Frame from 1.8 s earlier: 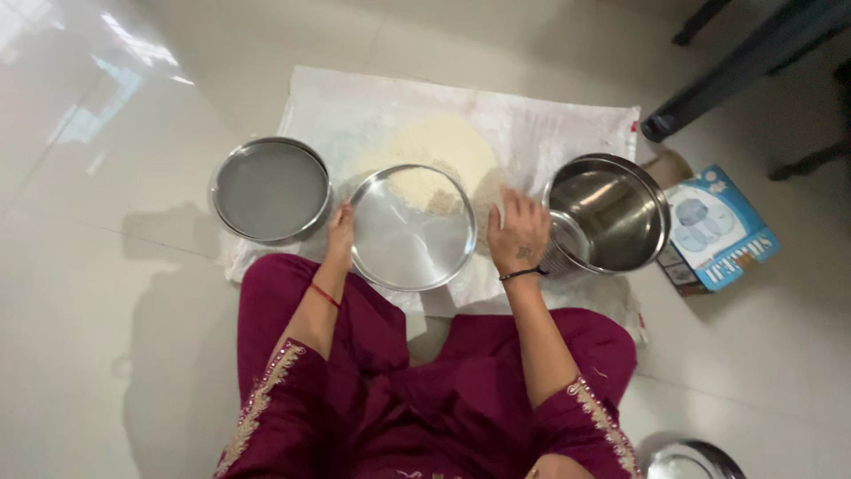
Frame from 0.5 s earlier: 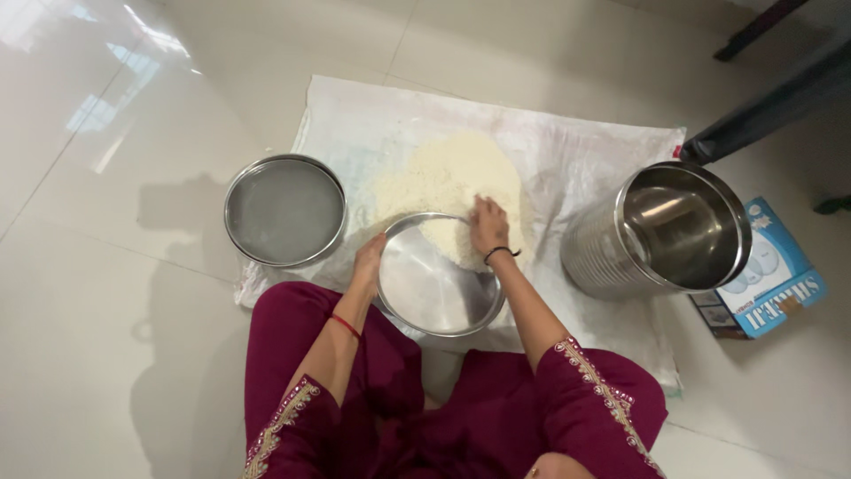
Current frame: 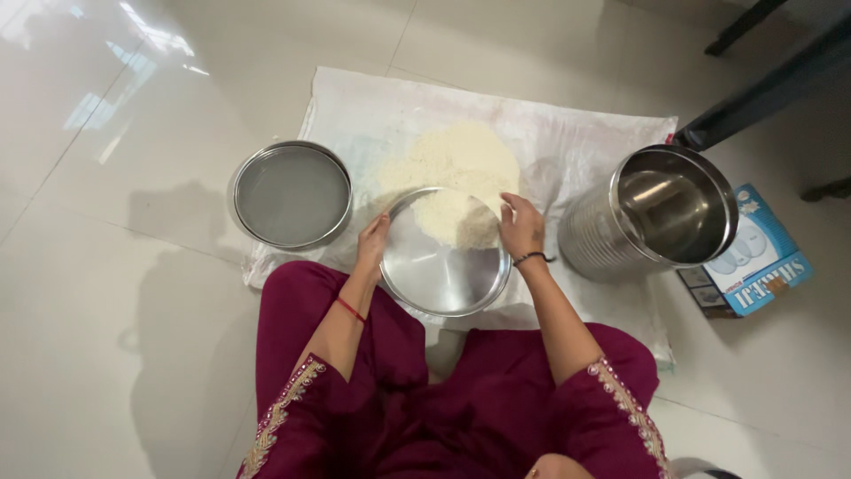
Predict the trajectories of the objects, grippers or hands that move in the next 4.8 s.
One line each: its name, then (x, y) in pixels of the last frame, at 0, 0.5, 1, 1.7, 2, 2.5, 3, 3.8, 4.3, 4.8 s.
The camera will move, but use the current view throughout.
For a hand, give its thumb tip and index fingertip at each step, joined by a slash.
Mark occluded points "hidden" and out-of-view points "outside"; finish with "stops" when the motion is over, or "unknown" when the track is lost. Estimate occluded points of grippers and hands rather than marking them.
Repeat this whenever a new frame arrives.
round steel plate: (445, 250) (449, 243) (450, 239) (448, 227) (450, 227) (448, 229) (449, 232) (452, 235) (444, 235) (445, 239)
portion of white rice: (456, 220) (456, 213) (451, 212) (449, 198) (450, 197) (450, 202) (450, 208) (452, 211) stops
left hand: (386, 217)/(392, 213) (381, 211)/(389, 195) (382, 216)/(392, 197) (374, 213)/(384, 192) (375, 214)/(385, 191) (376, 215)/(386, 192) (375, 217)/(388, 196) (377, 218)/(389, 197) (372, 223)/(386, 202) (376, 226)/(388, 206)
right hand: (506, 207)/(505, 196) (515, 212)/(511, 210) (511, 219)/(503, 205) (476, 236)/(469, 228) (483, 223)/(482, 215) (454, 252)/(446, 249) (487, 242)/(469, 229) (537, 213)/(537, 199) (496, 236)/(490, 225) (498, 241)/(492, 230)

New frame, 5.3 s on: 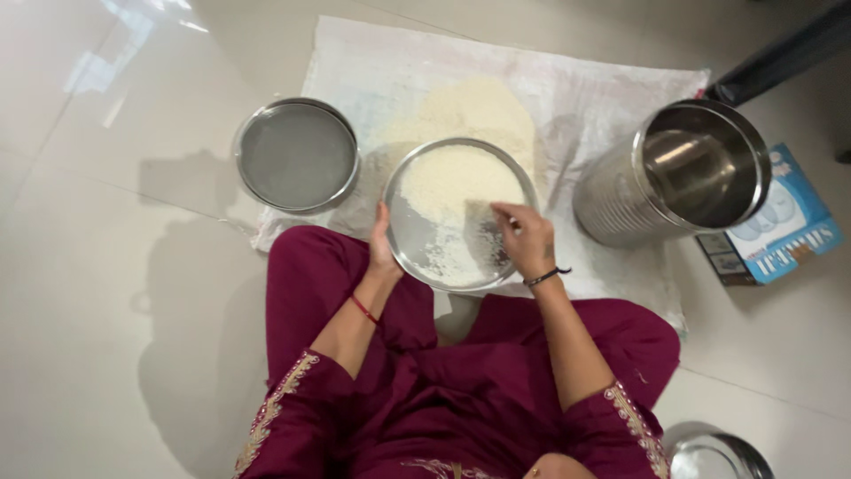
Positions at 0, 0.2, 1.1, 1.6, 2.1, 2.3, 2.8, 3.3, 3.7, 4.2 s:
round steel plate: (459, 214) (463, 220) (464, 219) (460, 217) (461, 217) (460, 218) (472, 226) stops
portion of white rice: (460, 190) (465, 193) (463, 197) (460, 195) (462, 196) (461, 196) (474, 203) (472, 206) (481, 219) (474, 211)
left hand: (383, 199)/(405, 182) (386, 202)/(401, 180) (386, 202)/(399, 179) (382, 201)/(399, 180) (383, 202)/(398, 180) (382, 203)/(399, 181) (395, 208)/(407, 186) stops
right hand: (495, 215)/(493, 204) (467, 227)/(455, 205) (484, 216)/(483, 204) (459, 240)/(450, 234) (497, 224)/(483, 209) (495, 215)/(493, 205) (441, 232)/(437, 213) (472, 229)/(457, 219) (454, 219)/(441, 195) (470, 222)/(457, 212)

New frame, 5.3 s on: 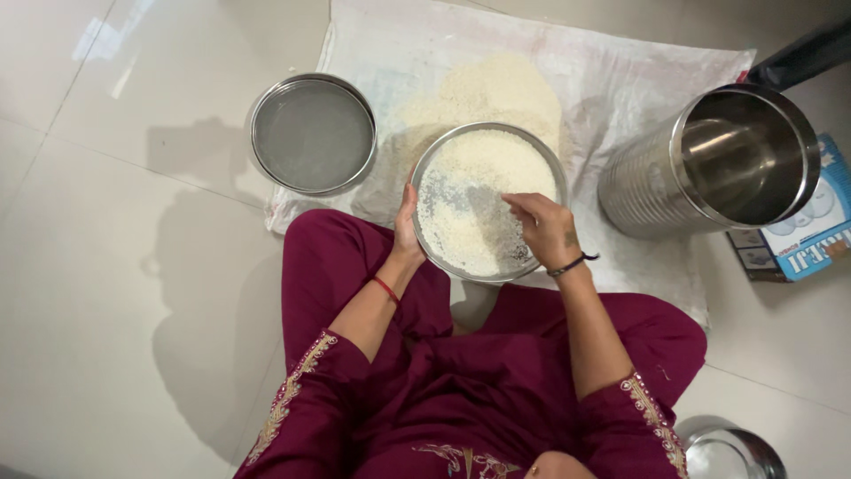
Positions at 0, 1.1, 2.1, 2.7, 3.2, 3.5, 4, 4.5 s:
portion of white rice: (488, 190) (486, 188) (479, 187) (477, 190) (479, 197) (481, 197) (479, 204) (484, 211)
right hand: (521, 212)/(505, 196) (556, 199)/(540, 178) (531, 204)/(520, 196) (566, 181)/(552, 169) (548, 194)/(537, 177) (499, 222)/(483, 212) (531, 209)/(524, 194) (495, 214)/(479, 199)

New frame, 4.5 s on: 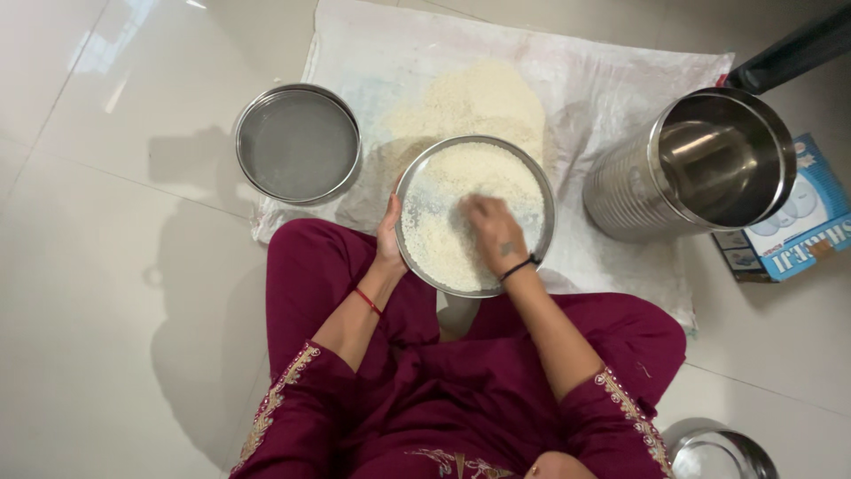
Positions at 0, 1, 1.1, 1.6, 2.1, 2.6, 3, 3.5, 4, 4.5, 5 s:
round steel plate: (475, 216) (470, 216) (472, 216) (476, 220) (479, 221) (484, 229) stops
portion of white rice: (469, 216) (465, 216) (467, 217) (470, 221) (474, 225) (477, 234) (477, 235) (474, 231) (479, 244) stops
left hand: (393, 194)/(410, 172) (388, 193)/(410, 171) (390, 194)/(411, 173) (397, 196)/(415, 174) (399, 197)/(417, 177) (405, 200)/(425, 179) (406, 199)/(427, 179) (404, 198)/(422, 178) (411, 200)/(430, 181) stops
right hand: (481, 218)/(465, 204) (525, 196)/(519, 183) (522, 195)/(515, 182) (463, 236)/(452, 228) (497, 213)/(486, 199) (489, 200)/(475, 179) (490, 196)/(489, 189) (461, 239)/(436, 229) (496, 189)/(480, 163) (501, 213)/(479, 193) (486, 208)/(466, 179)

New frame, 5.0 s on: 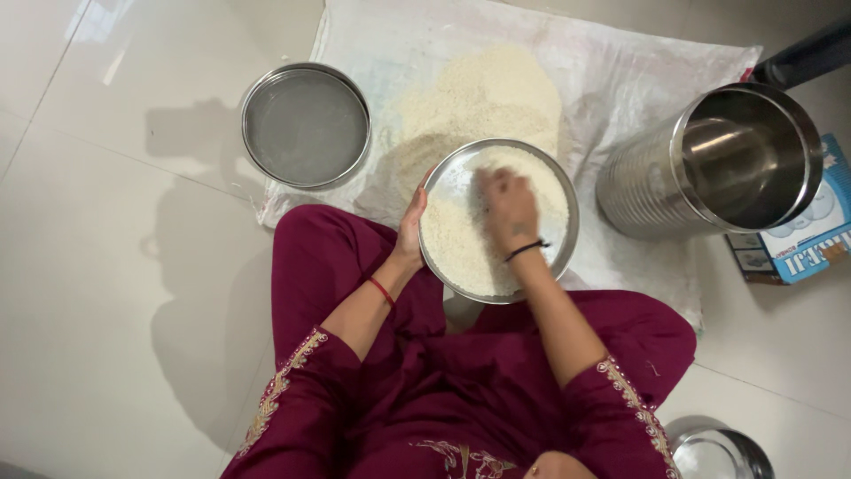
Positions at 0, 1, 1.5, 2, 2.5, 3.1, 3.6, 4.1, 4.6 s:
round steel plate: (499, 221) (497, 219) (493, 211) (492, 229) (490, 253) stops
portion of white rice: (488, 234) (486, 229) (480, 227) (480, 244) (474, 267) stops
left hand: (421, 187)/(441, 166) (419, 187)/(437, 167) (415, 186)/(431, 164) (434, 174)/(444, 164) (452, 193)/(460, 185) (452, 194)/(453, 196) (451, 193)/(459, 191) stops
right hand: (499, 198)/(480, 167) (466, 223)/(445, 198) (562, 174)/(566, 158) (553, 175)/(550, 161) (525, 208)/(519, 197) (535, 234)/(528, 220) (531, 251)/(525, 221) (545, 235)/(533, 207) (504, 266)/(480, 240)

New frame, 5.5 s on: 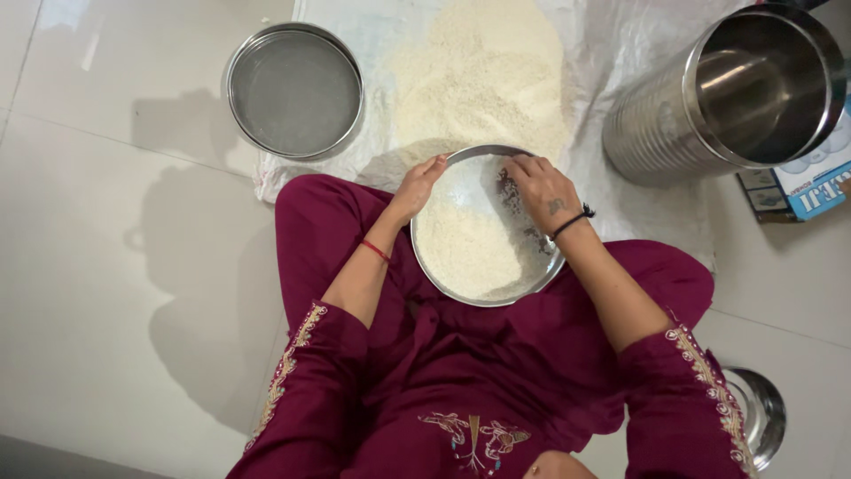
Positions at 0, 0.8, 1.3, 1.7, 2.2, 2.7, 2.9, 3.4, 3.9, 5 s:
round steel plate: (488, 225) (485, 212) (483, 177) (505, 175) (594, 79) outside outside outside outside (679, 40)
portion of white rice: (469, 249) (472, 236) (475, 205) (505, 199) (577, 115) (840, 54) (845, 55) (822, 67) hidden hidden
left hand: (443, 158)/(452, 157) (431, 151)/(444, 146) (402, 138)/(416, 133) (426, 136)/(440, 117) (445, 107)/(468, 83) (732, 34)/(737, 5) (784, 17)/(774, 1) (753, 31)/(753, 8) (643, 75)/(643, 50) (499, 247)/(521, 235)
right hand: (529, 182)/(510, 161) (546, 180)/(527, 162) (584, 151)/(593, 132) (595, 143)/(582, 142) (715, 95)/(696, 85) outside outside outside outside (757, 95)/(775, 68)

